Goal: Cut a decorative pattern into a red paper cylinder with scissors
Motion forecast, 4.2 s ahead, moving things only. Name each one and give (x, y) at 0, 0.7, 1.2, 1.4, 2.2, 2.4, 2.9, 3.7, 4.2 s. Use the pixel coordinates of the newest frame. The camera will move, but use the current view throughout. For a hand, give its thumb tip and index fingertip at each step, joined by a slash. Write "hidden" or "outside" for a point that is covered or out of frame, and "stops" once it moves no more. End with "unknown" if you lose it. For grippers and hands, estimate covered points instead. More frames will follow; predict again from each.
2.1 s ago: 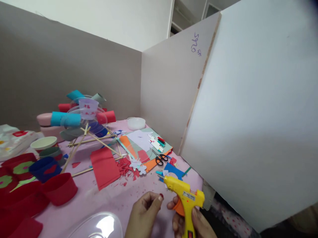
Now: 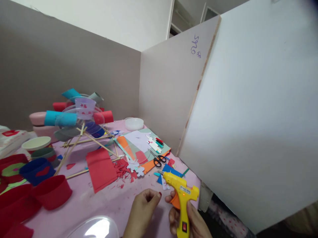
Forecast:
yellow hot glue gun: (183, 193) (179, 197) (185, 193) (187, 191) (191, 189) (204, 186) (195, 187) (182, 188) (183, 189)
left hand: (162, 193)/(160, 199) (163, 193)/(159, 205) (154, 193)/(156, 187) (155, 193)/(159, 193) (160, 192)/(161, 197) (155, 185)/(158, 186) (156, 196)/(159, 178) (165, 193)/(162, 179) (168, 191)/(162, 179)
right hand: (188, 200)/(174, 194) (182, 204)/(167, 203) (187, 198)/(176, 196) (189, 196)/(176, 193) (195, 193)/(182, 193) (209, 190)/(197, 184) (201, 191)/(186, 188) (166, 197)/(171, 187) (166, 201)/(173, 191)

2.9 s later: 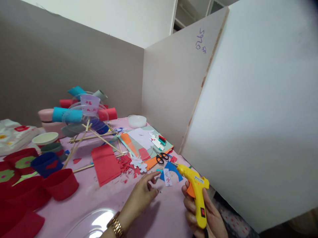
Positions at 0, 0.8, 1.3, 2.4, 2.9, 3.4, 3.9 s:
yellow hot glue gun: (197, 184) (184, 184) (185, 185) (186, 186) (178, 172) (171, 174) (173, 173)
left hand: (158, 191)/(161, 174) (167, 188)/(165, 176) (170, 186)/(164, 175) (174, 189)/(167, 181) (161, 183)/(161, 179) (165, 199)/(171, 192) (167, 191)/(168, 188)
right hand: (203, 188)/(188, 184) (168, 192)/(173, 183) (168, 196)/(174, 187) (169, 196)/(174, 187) (179, 183)/(176, 175) (177, 185)/(170, 176) (177, 184)/(171, 176)

